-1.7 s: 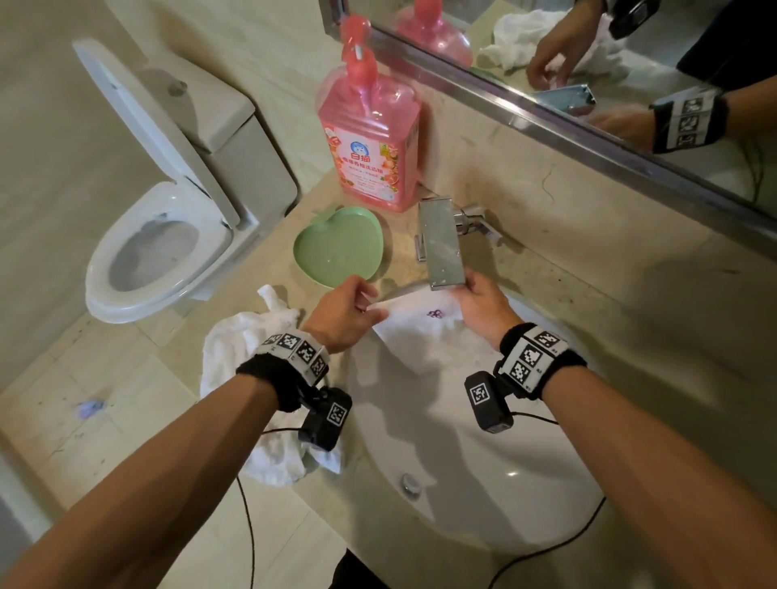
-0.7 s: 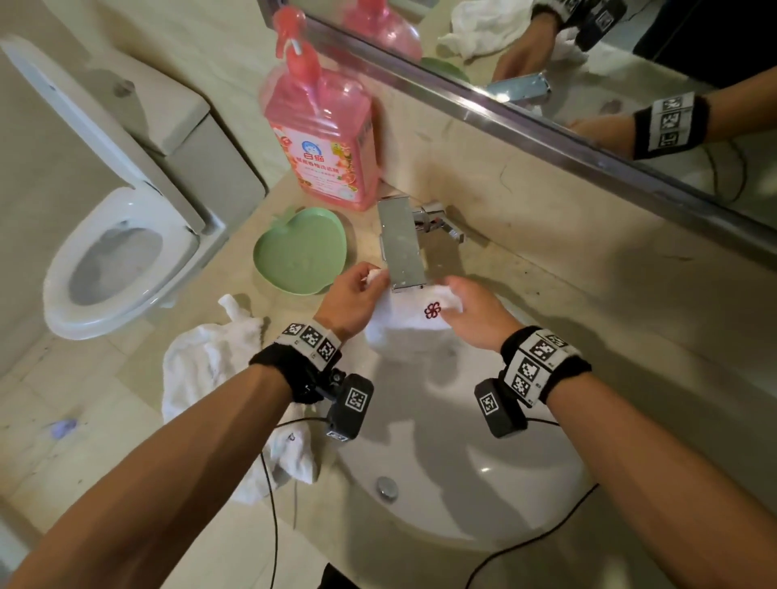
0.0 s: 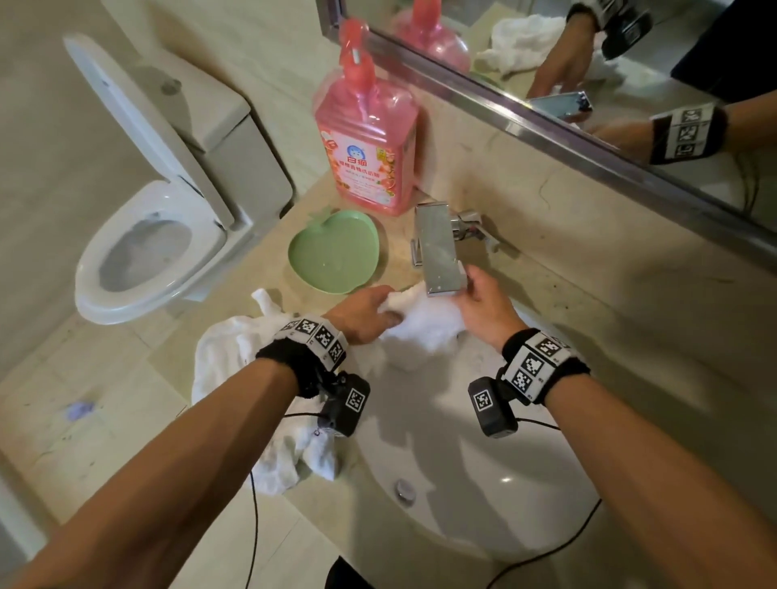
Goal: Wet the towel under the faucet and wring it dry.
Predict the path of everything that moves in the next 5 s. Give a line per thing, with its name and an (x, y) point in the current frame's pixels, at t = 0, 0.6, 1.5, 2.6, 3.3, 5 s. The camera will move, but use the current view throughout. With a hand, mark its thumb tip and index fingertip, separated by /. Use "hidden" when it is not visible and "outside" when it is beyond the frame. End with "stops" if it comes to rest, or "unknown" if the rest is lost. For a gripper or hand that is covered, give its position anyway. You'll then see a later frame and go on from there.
small white towel with red flower emblem: (424, 322) (456, 321) (431, 326) (413, 315) (408, 321) (442, 316)
left hand: (402, 315)/(398, 299) (446, 290)/(449, 284) (409, 306)/(385, 295) (389, 305)/(386, 299) (388, 286)/(376, 299) (430, 307)/(420, 305)
right hand: (445, 284)/(440, 281) (488, 321)/(490, 278) (456, 309)/(466, 296) (440, 308)/(456, 313) (437, 295)/(431, 294) (430, 339)/(448, 325)

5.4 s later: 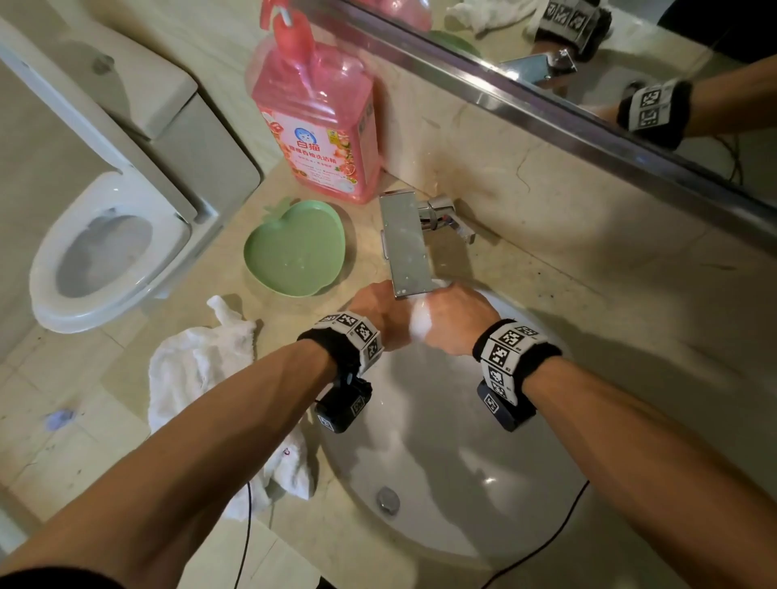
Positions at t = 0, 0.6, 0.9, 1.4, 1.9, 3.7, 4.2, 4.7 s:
small white towel with red flower emblem: (420, 318) (397, 320) (402, 316) (425, 328) (404, 317) (413, 317) (424, 319) (412, 313)
right hand: (427, 328)/(439, 324) (409, 325)/(385, 311) (406, 336)/(402, 305) (438, 332)/(451, 327) (425, 310)/(426, 305) (399, 349)/(403, 320) (422, 325)/(436, 330) (415, 328)/(390, 313)

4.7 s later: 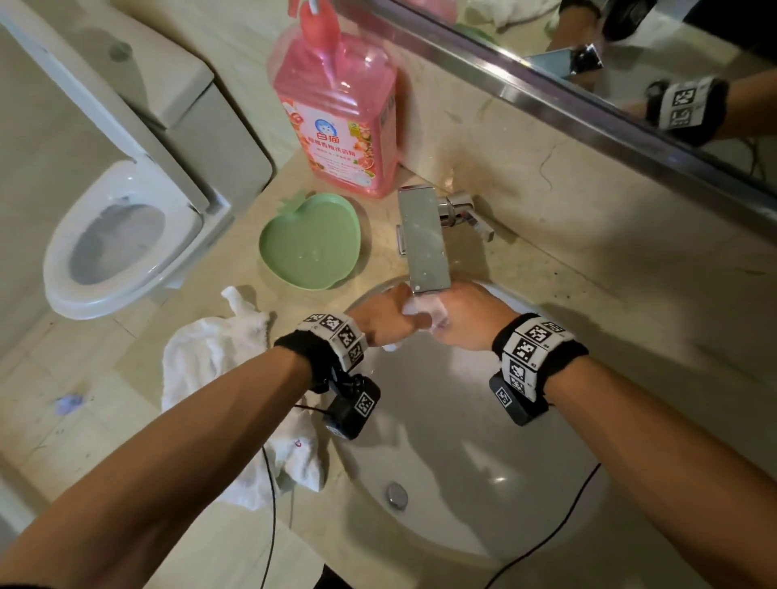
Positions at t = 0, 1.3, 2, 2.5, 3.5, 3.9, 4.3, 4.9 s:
small white towel with red flower emblem: (426, 310) (419, 317) (408, 323) (428, 308) (435, 310) (413, 324) (403, 329) (418, 329)
left hand: (430, 316)/(414, 303) (389, 302)/(394, 281) (386, 330)/(394, 302) (415, 339)/(421, 316) (417, 321)/(418, 309) (407, 330)/(397, 304) (390, 341)/(383, 311) (408, 324)/(403, 317)
right hand: (429, 325)/(404, 309) (455, 306)/(435, 281) (421, 327)/(417, 305) (440, 315)/(444, 294) (435, 320)/(444, 320) (419, 331)/(419, 315) (417, 327)/(410, 314) (427, 322)/(425, 310)

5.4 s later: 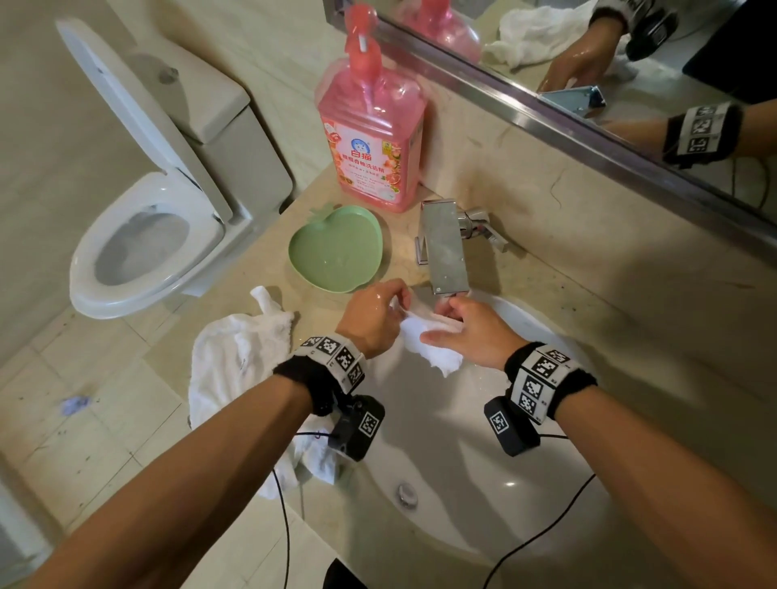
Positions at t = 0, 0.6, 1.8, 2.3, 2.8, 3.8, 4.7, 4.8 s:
small white towel with red flower emblem: (427, 338) (436, 322) (434, 332) (461, 314) (440, 326) (460, 325) (461, 316) (461, 312)
left hand: (398, 311)/(405, 308) (399, 306)/(406, 300) (440, 305)/(444, 310) (459, 334)/(452, 313) (435, 329)/(446, 291) (434, 322)/(437, 310) (448, 318)/(440, 300) (454, 322)/(457, 312)
right hand: (421, 336)/(437, 323) (452, 302)/(451, 304) (423, 323)/(421, 308) (477, 315)/(474, 301) (432, 359)/(430, 330) (448, 345)/(450, 324) (464, 323)/(467, 317) (459, 323)/(463, 308)

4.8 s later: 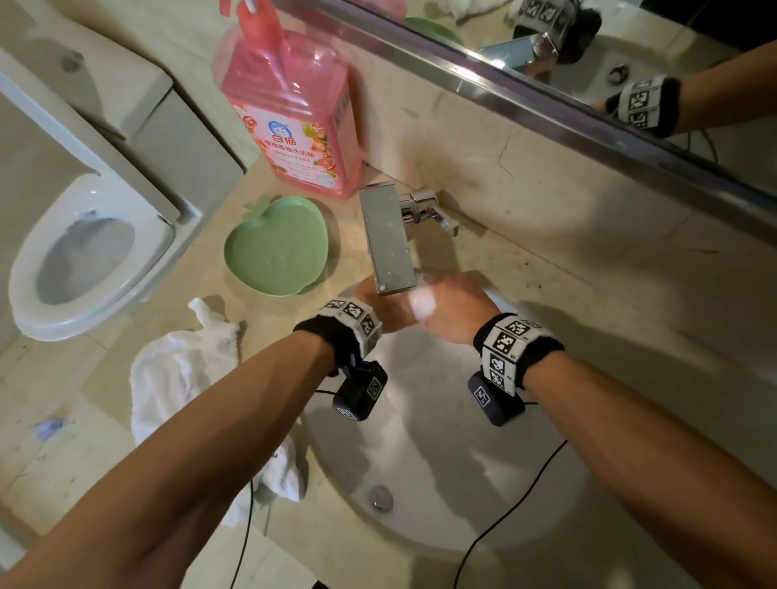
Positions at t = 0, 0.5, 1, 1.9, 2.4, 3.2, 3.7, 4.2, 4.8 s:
small white towel with red flower emblem: (421, 301) (403, 313) (376, 327) (384, 321) (400, 321) (394, 309) (415, 318) (407, 315) (406, 306)
left hand: (415, 314)/(417, 302) (386, 308)/(382, 276) (367, 298)/(369, 305) (354, 298)/(341, 305) (375, 312)/(361, 301) (399, 351)/(390, 286) (403, 327)/(408, 294) (394, 303)/(393, 307) (394, 327)/(375, 285)
right hand: (420, 314)/(423, 297) (403, 331)/(398, 301) (415, 302)/(424, 296) (411, 316)/(403, 296) (426, 308)/(430, 303) (417, 315)/(393, 274) (404, 342)/(412, 306) (400, 332)/(410, 328) (419, 313)/(401, 280)

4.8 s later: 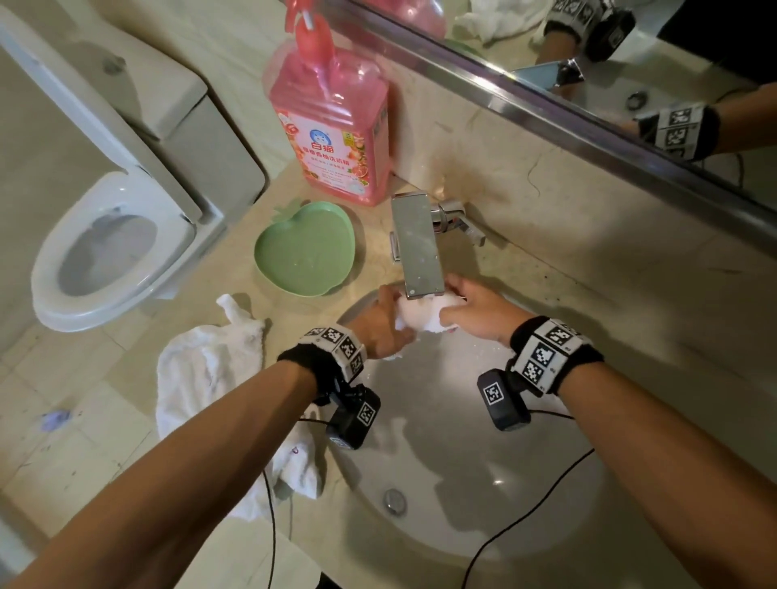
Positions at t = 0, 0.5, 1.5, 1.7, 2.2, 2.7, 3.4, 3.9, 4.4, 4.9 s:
small white towel with red flower emblem: (427, 312) (407, 325) (412, 345) (410, 348) (429, 336) (442, 339) (410, 320) (384, 320) (370, 312) (401, 326)
left hand: (415, 332)/(397, 290) (426, 332)/(404, 301) (407, 299)/(402, 326) (403, 294)/(399, 327) (412, 311)/(401, 318) (430, 295)/(436, 294) (380, 276)/(389, 283) (361, 275)/(365, 288) (343, 256)/(348, 270) (361, 275)/(366, 288)
right hand: (441, 319)/(424, 287) (418, 297)/(408, 299) (415, 318)/(420, 326) (395, 324)/(409, 330) (438, 321)/(452, 326) (441, 305)/(441, 318) (440, 290)/(452, 316) (413, 300)/(421, 314) (417, 312)/(436, 324) (439, 299)/(437, 287)

